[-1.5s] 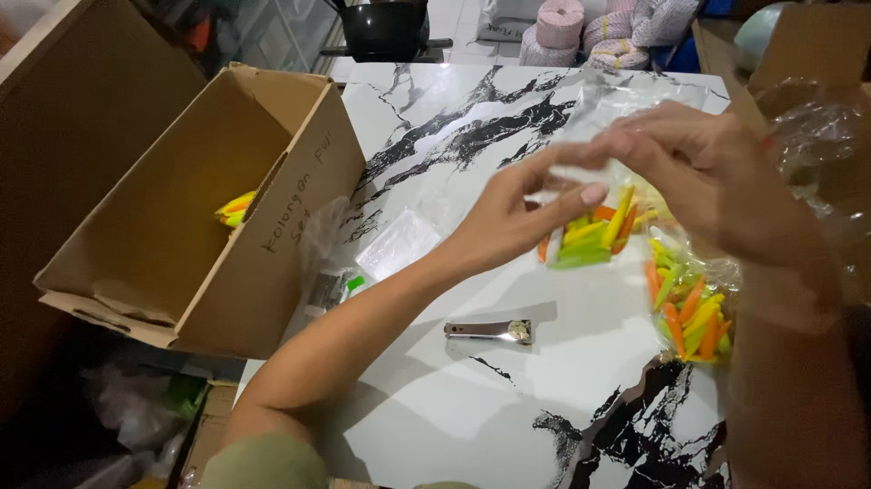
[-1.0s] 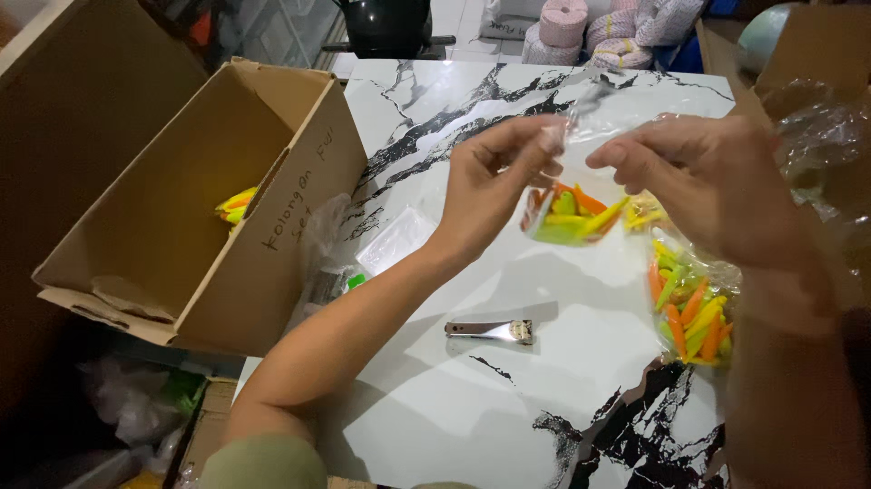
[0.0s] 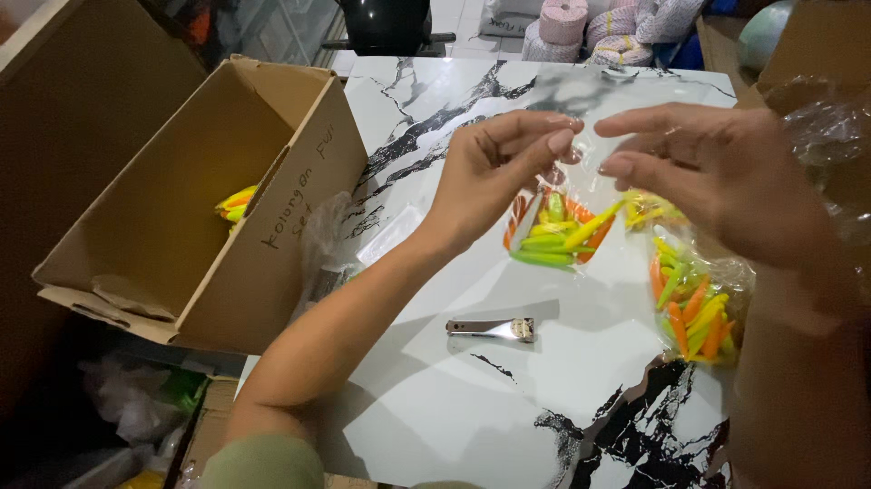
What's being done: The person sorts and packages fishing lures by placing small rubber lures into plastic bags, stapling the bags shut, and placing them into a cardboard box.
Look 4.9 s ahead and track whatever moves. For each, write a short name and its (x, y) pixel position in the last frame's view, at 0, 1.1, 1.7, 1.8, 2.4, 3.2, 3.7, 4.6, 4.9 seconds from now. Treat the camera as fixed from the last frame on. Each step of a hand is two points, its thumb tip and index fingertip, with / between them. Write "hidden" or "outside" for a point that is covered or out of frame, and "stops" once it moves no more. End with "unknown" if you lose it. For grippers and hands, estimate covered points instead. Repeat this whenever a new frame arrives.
clear bag of colorful lures with one white lure: (562, 215) (583, 179) (583, 196) (585, 196) (572, 196) (591, 182) (567, 187) (566, 177) (563, 186)
left hand: (564, 141)/(574, 128) (553, 150)/(573, 76) (557, 129)/(574, 108) (554, 127)/(577, 103) (534, 148)/(574, 176) (571, 145)/(582, 112) (561, 142)/(571, 144) (539, 112)/(557, 75) (524, 118)/(565, 109)
right hand: (609, 169)/(598, 132) (615, 148)/(612, 139) (638, 117)/(624, 99) (639, 117)/(626, 101) (601, 158)/(594, 151) (624, 130)/(627, 116) (591, 119)/(598, 118) (623, 109)/(628, 105) (608, 133)/(595, 98)

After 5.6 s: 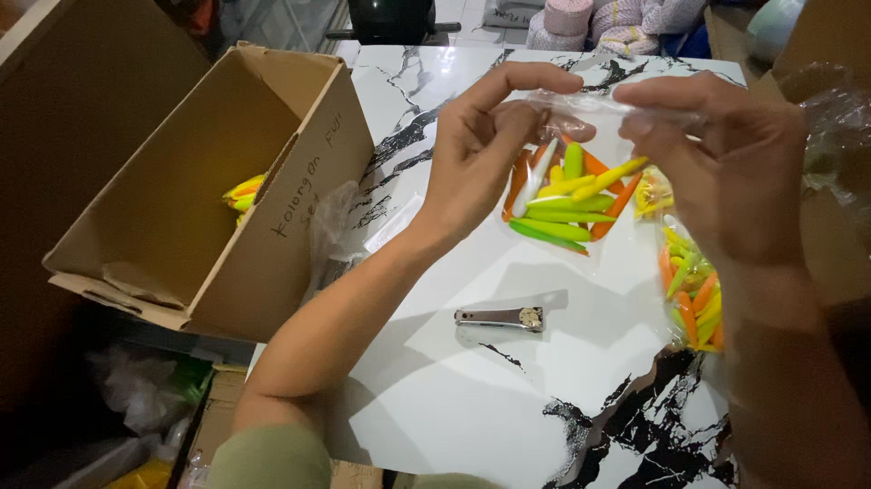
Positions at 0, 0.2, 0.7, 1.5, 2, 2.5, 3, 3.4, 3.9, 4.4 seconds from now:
clear bag of colorful lures with one white lure: (572, 179) (562, 180) (558, 180) (590, 167) (576, 168) (582, 172) (581, 171) (578, 172) stops
left hand: (534, 101)/(574, 86) (522, 97)/(556, 113) (539, 105)/(570, 101) (581, 129)/(591, 99) (544, 110)/(570, 112) (552, 108)/(583, 104) (576, 123)/(589, 122) stops
right hand: (626, 122)/(621, 95) (637, 131)/(615, 124) (601, 151)/(596, 154) (633, 99)/(617, 124) (633, 129)/(621, 118) (609, 115)/(617, 122) (613, 112)/(620, 121) (609, 116)/(613, 125) stops

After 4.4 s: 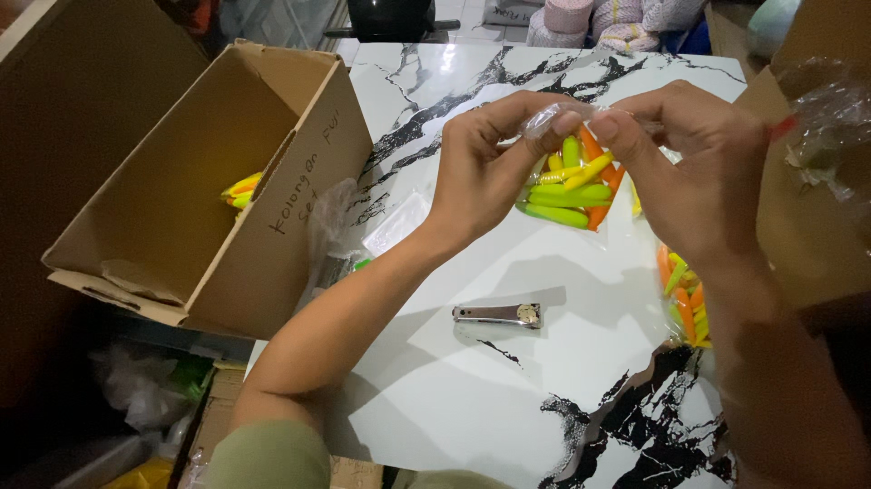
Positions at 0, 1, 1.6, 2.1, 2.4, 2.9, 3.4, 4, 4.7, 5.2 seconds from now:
clear bag of colorful lures with one white lure: (572, 170) (568, 160) (582, 163) (581, 153) (574, 160) (575, 154) (546, 122) (564, 150) (599, 184) (608, 197)
small metal stapler: (497, 314) (497, 314) (497, 314) (497, 314) (497, 314) (497, 314) (481, 313) (768, 127) (779, 82) (756, 137)
left hand: (570, 119)/(587, 117) (554, 109)/(566, 91) (547, 108)/(572, 121) (514, 72)/(561, 56) (570, 110)/(577, 98) (561, 108)/(576, 108) (527, 74)/(531, 73) (557, 102)/(560, 102) (584, 157)/(594, 151) (582, 166)/(600, 163)
right hand: (605, 115)/(606, 122) (618, 115)/(614, 101) (690, 89)/(637, 71) (604, 116)/(609, 107) (604, 119)/(606, 122) (610, 116)/(619, 116) (476, 341)/(470, 298) (870, 46)/(734, 72) (858, 31)/(781, 32) (841, 85)/(793, 95)

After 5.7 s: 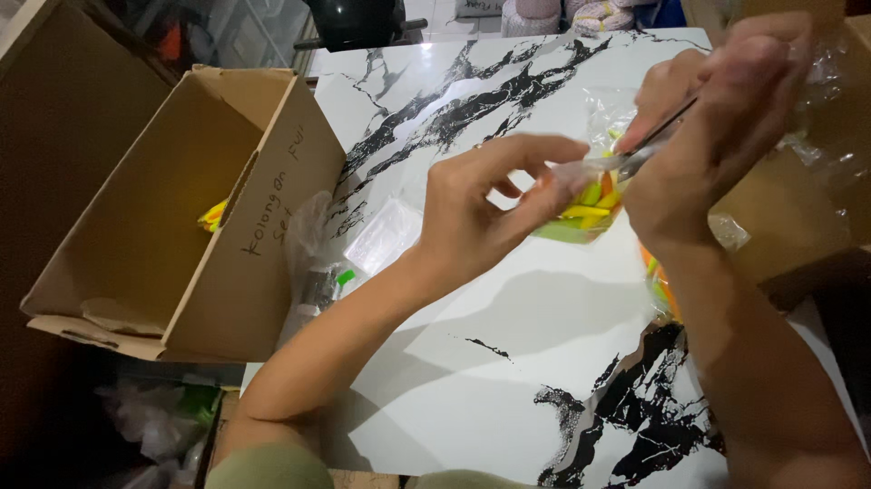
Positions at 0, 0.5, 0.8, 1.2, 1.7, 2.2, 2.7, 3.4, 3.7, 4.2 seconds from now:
clear bag of colorful lures with one white lure: (582, 200) (568, 198) (561, 201) (566, 202) (575, 209) (440, 163) (244, 235) (147, 297) hidden hidden
small metal stapler: (661, 133) (659, 117) (647, 126) (644, 132) (623, 137) (504, 201) (541, 205) stops
clear bag of orange, yellow and green lures: (660, 288) (660, 288) (660, 288) (660, 288) (660, 288) (660, 288) (660, 288) (660, 288) (660, 288) (695, 228)
left hand: (570, 177)/(577, 159) (561, 160)/(566, 154) (555, 156)/(557, 153) (567, 163)/(566, 158) (582, 179)/(581, 178) (393, 116)/(419, 120) (280, 257)/(186, 197) (209, 308)/(187, 274) (229, 268)/(199, 237) (643, 238)/(646, 180)
right hand: (753, 48)/(717, 71) (755, 66)/(712, 67) (739, 66)/(702, 69) (726, 74)/(692, 75) (692, 54)/(640, 77) (469, 213)/(484, 207) (345, 210)/(335, 171) (136, 170)/(145, 162) (595, 6)/(536, 41) (707, 218)/(734, 199)

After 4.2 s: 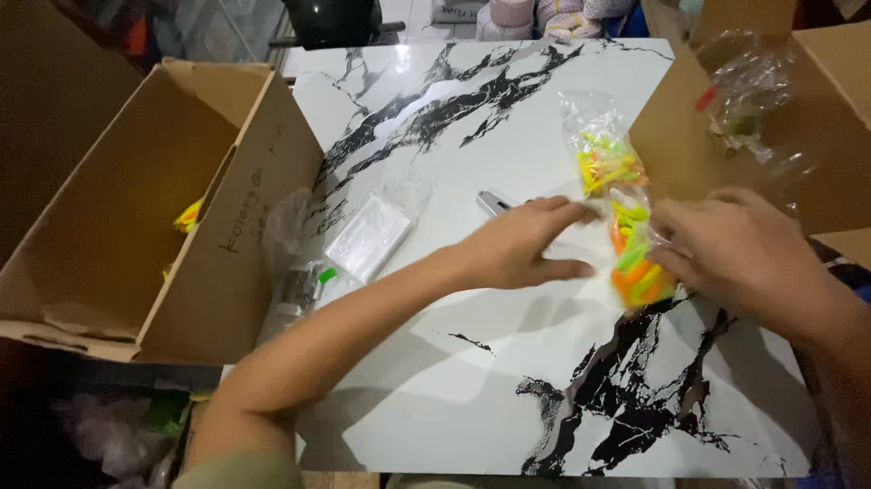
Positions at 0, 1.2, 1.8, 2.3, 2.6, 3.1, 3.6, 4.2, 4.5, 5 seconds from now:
clear bag of orange, yellow and green lures: (642, 265) (562, 218) (564, 217) (550, 196) (551, 198) (570, 211) (573, 203) (571, 209) (569, 201) (553, 197)
left hand: (591, 274)/(597, 219) (596, 200)/(604, 190) (597, 226)/(604, 210) (562, 150)/(581, 156) (585, 180)/(583, 165) (589, 192)/(600, 184) (602, 219)/(607, 185) (571, 164)/(599, 170) (572, 167)/(576, 174) (551, 142)/(557, 128)
right hand: (652, 257)/(676, 241) (627, 156)/(636, 129) (640, 107)/(640, 123) (744, 61)/(722, 73) (586, 144)/(589, 140) (586, 127)/(586, 128) (585, 128)/(582, 133) (583, 131)/(587, 135) (591, 125)/(597, 127) (581, 148)/(573, 122)

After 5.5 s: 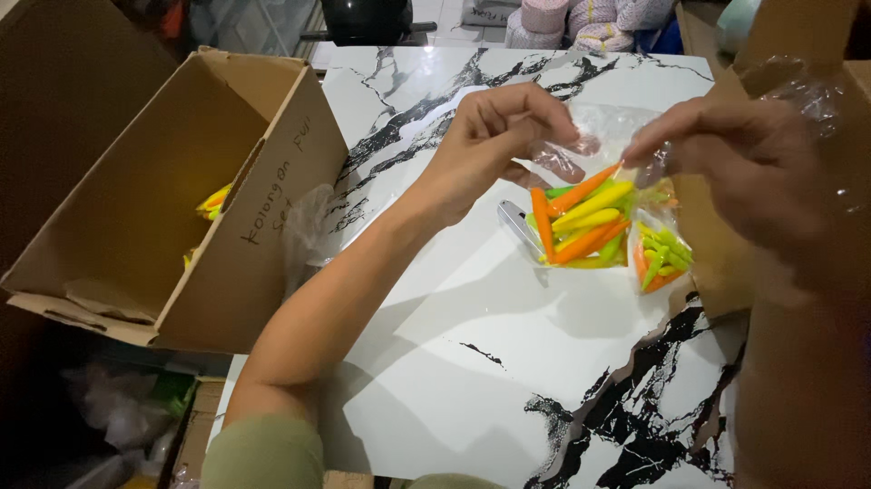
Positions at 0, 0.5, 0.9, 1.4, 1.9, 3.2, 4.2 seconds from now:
clear bag of orange, yellow and green lures: (582, 206) (583, 179) (590, 187) (585, 187) (563, 191) (574, 192) (557, 168)
left hand: (540, 132)/(567, 140) (539, 89)/(589, 55) (581, 139)/(596, 112) (551, 122)/(583, 111) (548, 141)/(583, 167) (571, 138)/(590, 119) (533, 122)/(572, 135)
right hand: (673, 155)/(631, 156) (609, 134)/(605, 126) (608, 135)/(601, 132) (634, 125)/(620, 107) (601, 155)/(580, 150) (620, 152)/(624, 130) (674, 101)/(630, 75)

